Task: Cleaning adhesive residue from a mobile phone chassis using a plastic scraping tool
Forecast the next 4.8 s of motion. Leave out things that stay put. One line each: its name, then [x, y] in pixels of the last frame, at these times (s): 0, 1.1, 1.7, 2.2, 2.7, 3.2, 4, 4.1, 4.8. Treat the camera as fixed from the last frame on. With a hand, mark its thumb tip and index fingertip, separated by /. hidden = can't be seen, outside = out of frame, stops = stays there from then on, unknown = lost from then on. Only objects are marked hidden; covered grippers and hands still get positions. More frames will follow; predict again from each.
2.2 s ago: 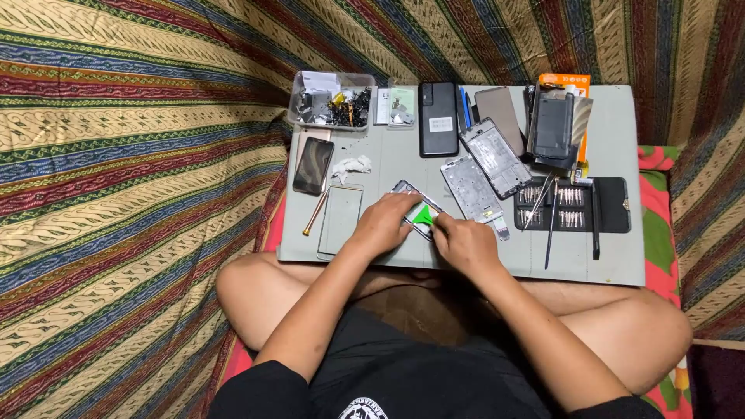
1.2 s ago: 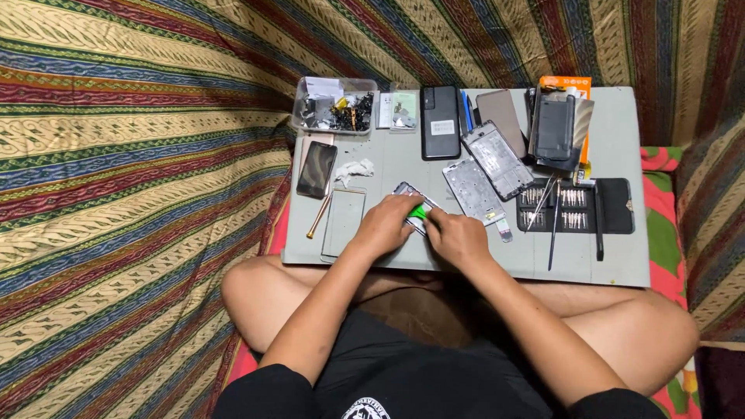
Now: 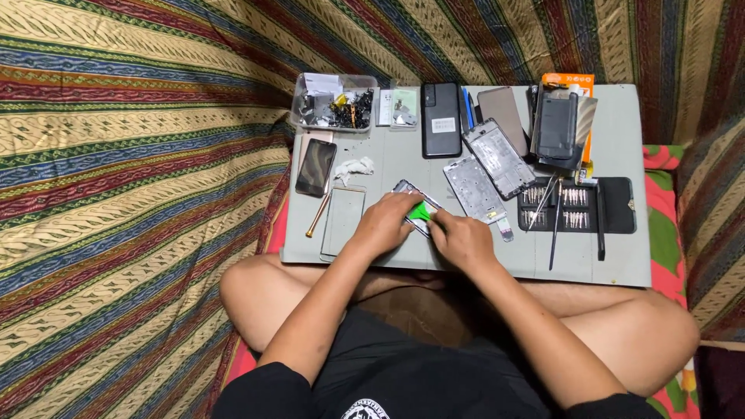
green plastic scraper: [426, 216] [433, 222] [444, 230] [430, 217] [423, 213] [438, 223] [422, 213] stops
right hand: [435, 226]/[439, 222] [441, 228]/[441, 224] [455, 238]/[455, 232] [437, 226]/[438, 221] [431, 220]/[430, 214] [448, 232]/[446, 226] [432, 219]/[428, 211] [429, 218]/[425, 208] [428, 220]/[428, 215]

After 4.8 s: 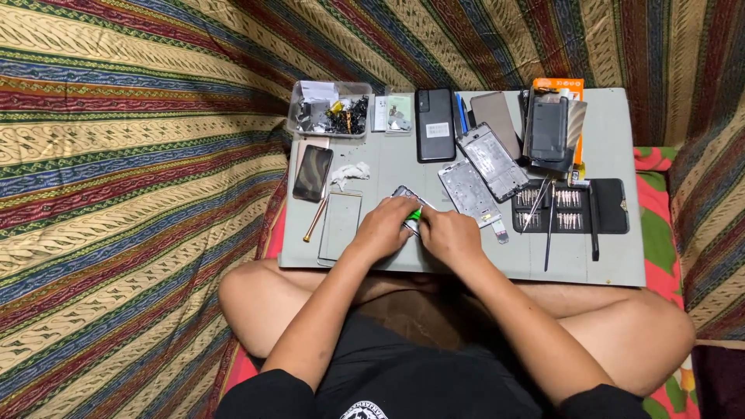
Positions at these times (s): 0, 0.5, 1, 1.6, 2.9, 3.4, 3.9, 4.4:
green plastic scraper: [418, 216] [430, 224] [444, 233] [443, 229] [440, 229] [423, 215] [423, 216] [457, 220]
right hand: [426, 223]/[426, 218] [440, 231]/[440, 226] [451, 242]/[453, 238] [452, 239]/[450, 233] [450, 238]/[450, 232] [431, 222]/[432, 217] [428, 222]/[431, 218] [457, 229]/[457, 216]

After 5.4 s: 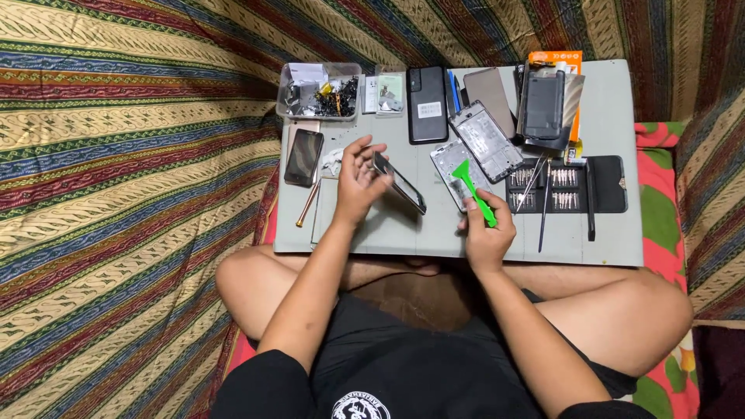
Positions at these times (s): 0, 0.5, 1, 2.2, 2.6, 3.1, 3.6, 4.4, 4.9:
green plastic scraper: [475, 194] [464, 203] [469, 210] [449, 216] [439, 219] [436, 229] [436, 232] [460, 222] [457, 216]
black phone chassis with open battery bay: [399, 184] [391, 188] [400, 193] [399, 201] [399, 201] [403, 202] [405, 203] [406, 208] [406, 212]
left hand: [393, 178]/[368, 137] [372, 161]/[397, 134] [385, 169]/[400, 143] [358, 159]/[407, 142] [355, 164]/[404, 143] [353, 179]/[400, 143] [355, 189]/[399, 146] [364, 176]/[406, 153] [376, 177]/[410, 160]
right hand: [472, 203]/[478, 193] [463, 203]/[468, 203] [460, 206]/[470, 211] [428, 211]/[440, 210] [417, 216]/[428, 215] [416, 219]/[425, 214] [414, 224]/[425, 219] [431, 222]/[442, 220] [438, 220]/[442, 216]

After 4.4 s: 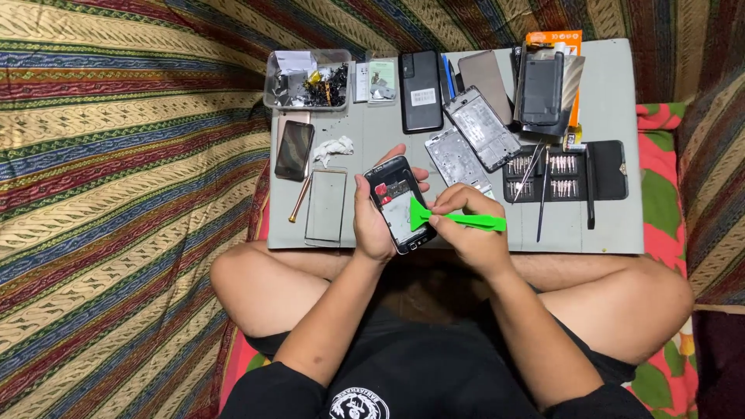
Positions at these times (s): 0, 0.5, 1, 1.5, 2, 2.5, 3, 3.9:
green plastic scraper: [456, 218] [453, 211] [451, 209] [450, 211] [457, 192] [426, 208] [409, 217] [408, 222]
black phone chassis with open battery bay: [400, 205] [401, 209] [403, 209] [405, 211] [388, 195] [403, 202] stops
left hand: [355, 173]/[399, 146] [368, 173]/[403, 154] [374, 172]/[411, 157] [376, 174]/[413, 161] [350, 171]/[374, 159] [402, 223]/[379, 175] [400, 224]/[376, 181] [398, 227]/[380, 189]
right hand: [427, 218]/[438, 216] [433, 215]/[438, 212] [432, 216]/[434, 212] [431, 222]/[433, 218] [441, 195]/[440, 182] [420, 202]/[421, 200] [407, 202]/[409, 205] [405, 202]/[405, 206]

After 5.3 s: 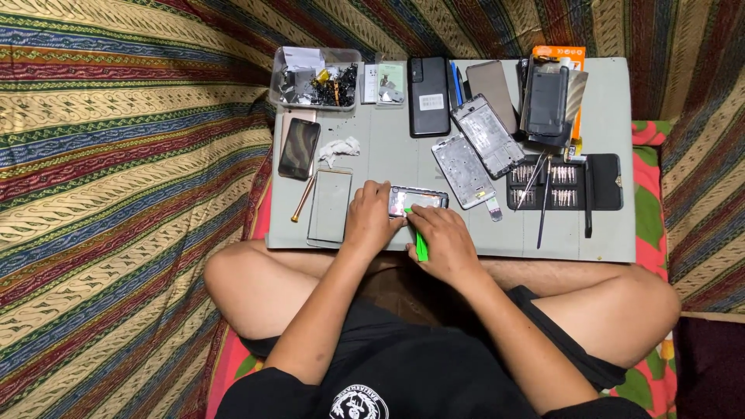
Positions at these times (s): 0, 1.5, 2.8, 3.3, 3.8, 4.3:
right hand: [410, 249]/[410, 216] [419, 240]/[414, 226] [415, 226]/[412, 204] stops

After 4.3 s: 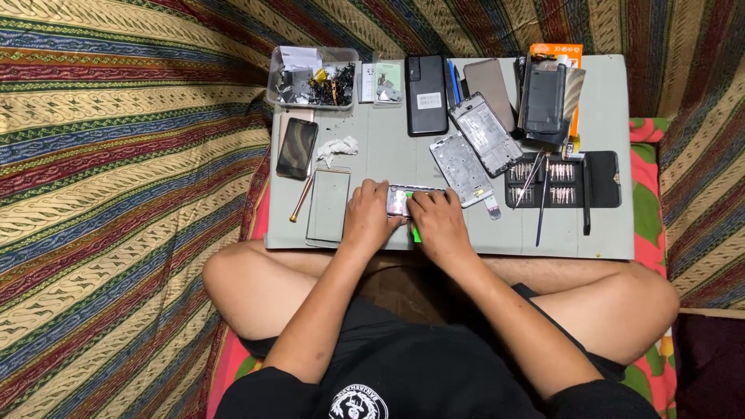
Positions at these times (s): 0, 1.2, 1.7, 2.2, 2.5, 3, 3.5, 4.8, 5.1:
green plastic scraper: [413, 220] [408, 220] [410, 218] [410, 219] [410, 218] [409, 224] [427, 225] [422, 205] [424, 206]
right hand: [414, 224]/[409, 200] [410, 220]/[407, 199] [409, 220]/[407, 199] [411, 222]/[409, 199] [410, 220]/[409, 197] [409, 223]/[405, 203] [416, 234]/[415, 215] [428, 209]/[427, 203] [435, 208]/[432, 204]

